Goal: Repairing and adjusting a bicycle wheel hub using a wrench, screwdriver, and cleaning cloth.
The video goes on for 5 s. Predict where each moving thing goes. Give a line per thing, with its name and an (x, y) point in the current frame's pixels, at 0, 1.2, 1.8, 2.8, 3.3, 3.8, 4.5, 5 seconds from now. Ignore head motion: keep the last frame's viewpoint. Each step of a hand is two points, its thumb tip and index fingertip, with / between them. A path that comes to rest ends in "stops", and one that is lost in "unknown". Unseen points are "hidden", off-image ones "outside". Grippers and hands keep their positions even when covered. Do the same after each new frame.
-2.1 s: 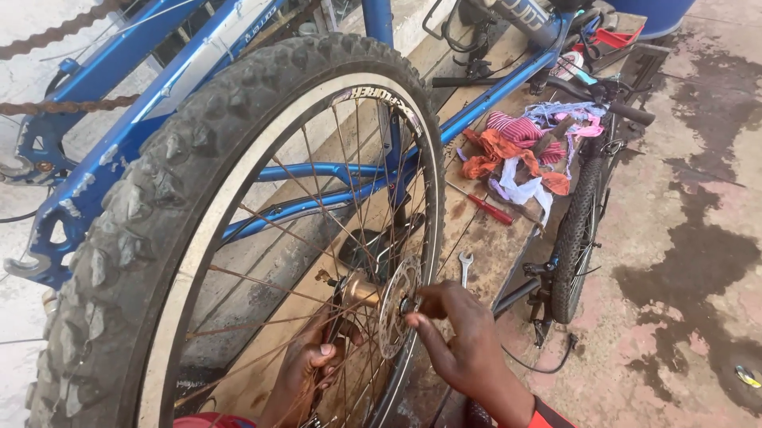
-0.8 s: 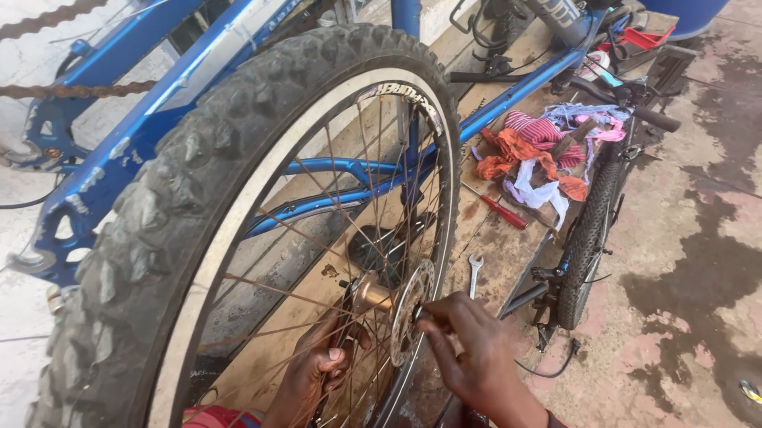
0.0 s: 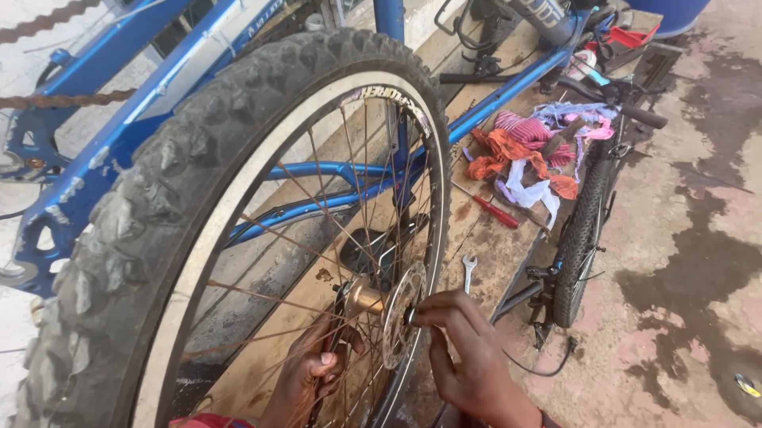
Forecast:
left hand: (331, 351)/(332, 346) (339, 348)/(341, 309) (335, 345)/(344, 304) (338, 350)/(355, 302) (339, 349)/(354, 301) (335, 347)/(342, 305) (342, 346)/(362, 335) (334, 345)/(337, 303)

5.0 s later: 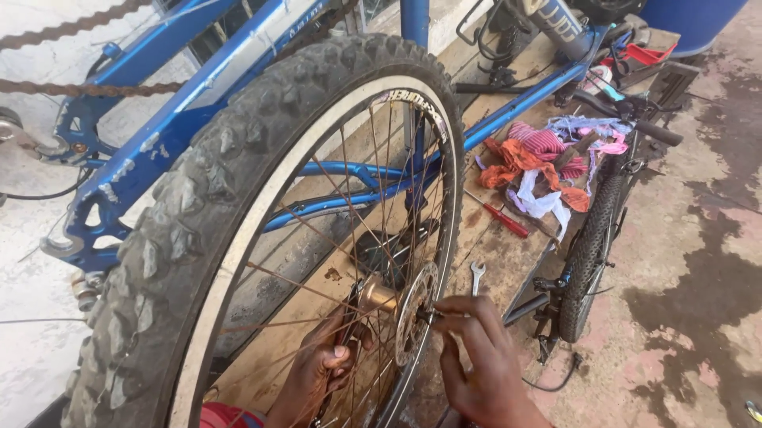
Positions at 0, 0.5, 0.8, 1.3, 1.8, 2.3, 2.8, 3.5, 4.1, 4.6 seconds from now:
bicycle wheel with knobby tire: (298, 246) (296, 246) (298, 247) (299, 248) (302, 246) (302, 249) (305, 257) (301, 255) (306, 259) (310, 260)
left hand: (341, 346)/(345, 304) (343, 345)/(343, 306) (341, 343)/(343, 307) (345, 347)/(344, 325) (345, 342)/(350, 301) (339, 344)/(350, 301) (341, 348)/(353, 304) (347, 344)/(358, 301) (346, 343)/(359, 300) (353, 343)/(357, 292)
right hand: (438, 334)/(436, 320) (433, 332)/(436, 315) (446, 336)/(435, 321) (431, 370)/(428, 369) (428, 370)/(434, 343) (430, 381)/(428, 331) (446, 358)/(442, 326) (443, 362)/(438, 342) (459, 326)/(461, 307) (450, 329)/(451, 328)

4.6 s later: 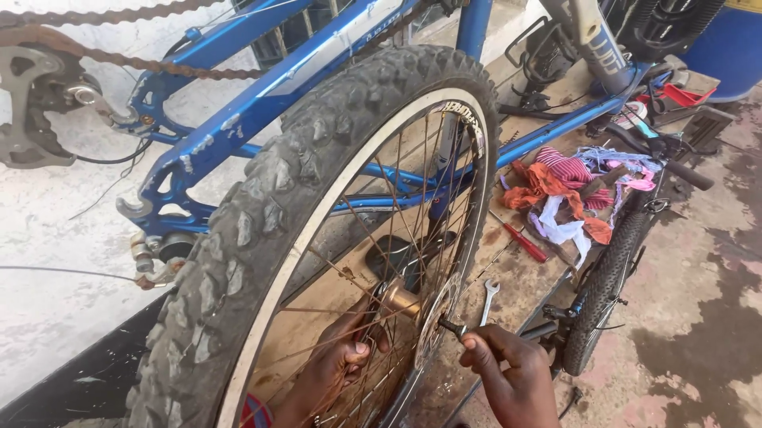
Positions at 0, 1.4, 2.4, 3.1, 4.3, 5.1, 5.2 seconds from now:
right hand: (465, 340)/(464, 339) (465, 346)/(473, 321) (457, 342)/(465, 328) (446, 351)/(466, 315) (457, 342)/(470, 327) (451, 341)/(466, 318) (460, 341)/(466, 327)

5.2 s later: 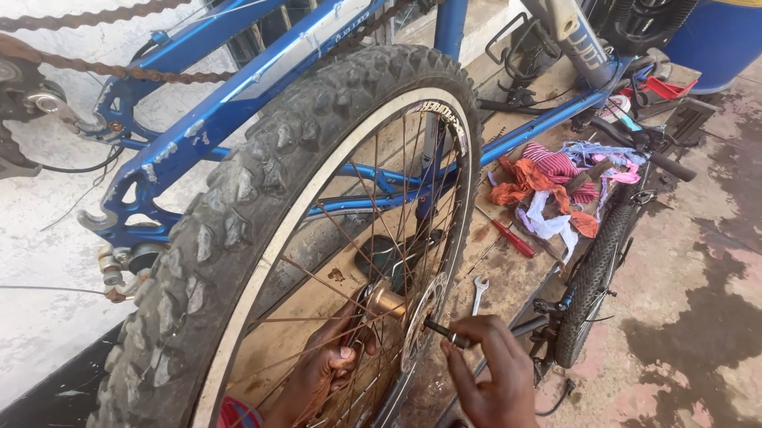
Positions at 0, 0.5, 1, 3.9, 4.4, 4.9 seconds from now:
right hand: (451, 345)/(456, 330) (453, 341)/(460, 330) (450, 343)/(456, 332) (548, 225)/(555, 230) (545, 233)/(551, 233) (540, 276)/(541, 278)

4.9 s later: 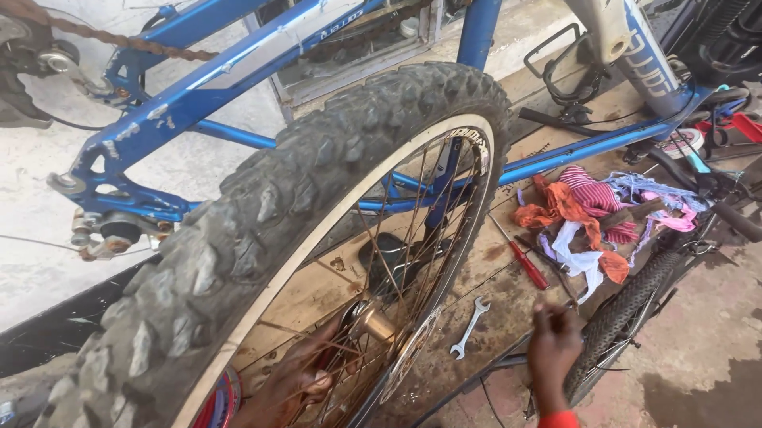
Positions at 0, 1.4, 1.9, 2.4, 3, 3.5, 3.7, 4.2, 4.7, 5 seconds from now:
bicycle wheel with knobby tire: hidden (427, 301) (566, 416) outside (549, 408) (547, 404) (558, 408) (551, 408) (549, 404) (548, 402)
small hub cone nut: hidden hidden hidden (533, 389) (533, 389) (533, 389) (533, 389) (519, 400) stops
right hand: (538, 310)/(539, 313) (497, 374)/(484, 330) (581, 370)/(519, 324) (626, 397)/(559, 347) (610, 398)/(548, 346) (599, 392)/(532, 342) (605, 394)/(532, 338) (589, 395)/(526, 338) stops

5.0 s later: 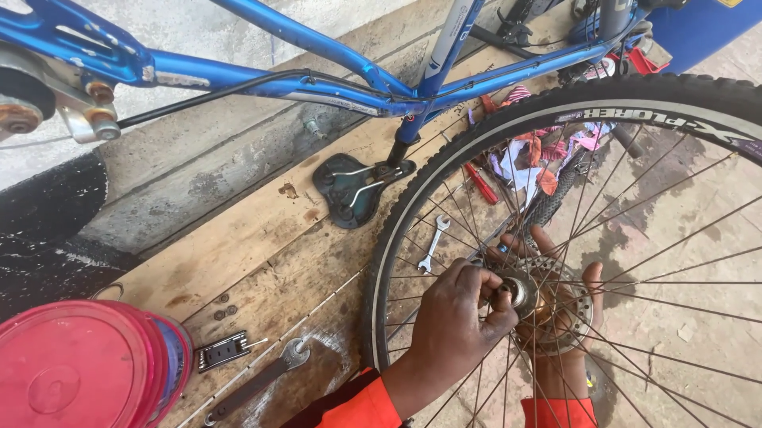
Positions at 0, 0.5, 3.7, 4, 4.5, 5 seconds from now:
bicycle wheel with knobby tire: (557, 283) (554, 284) (499, 261) (495, 261) (535, 271) (559, 266)
small hub cone nut: (505, 291) (479, 285) hidden hidden (210, 313) (210, 313)
left hand: (503, 297)/(492, 288) (472, 287)/(477, 287) (258, 329)/(252, 324) (271, 324)/(266, 315) (395, 334)/(394, 315) (465, 360)/(453, 312)
right hand: (596, 266)/(532, 231) (597, 266)/(533, 232) (599, 198)/(554, 195) (550, 219)/(500, 208) (581, 257)/(515, 227) (589, 268)/(515, 234)

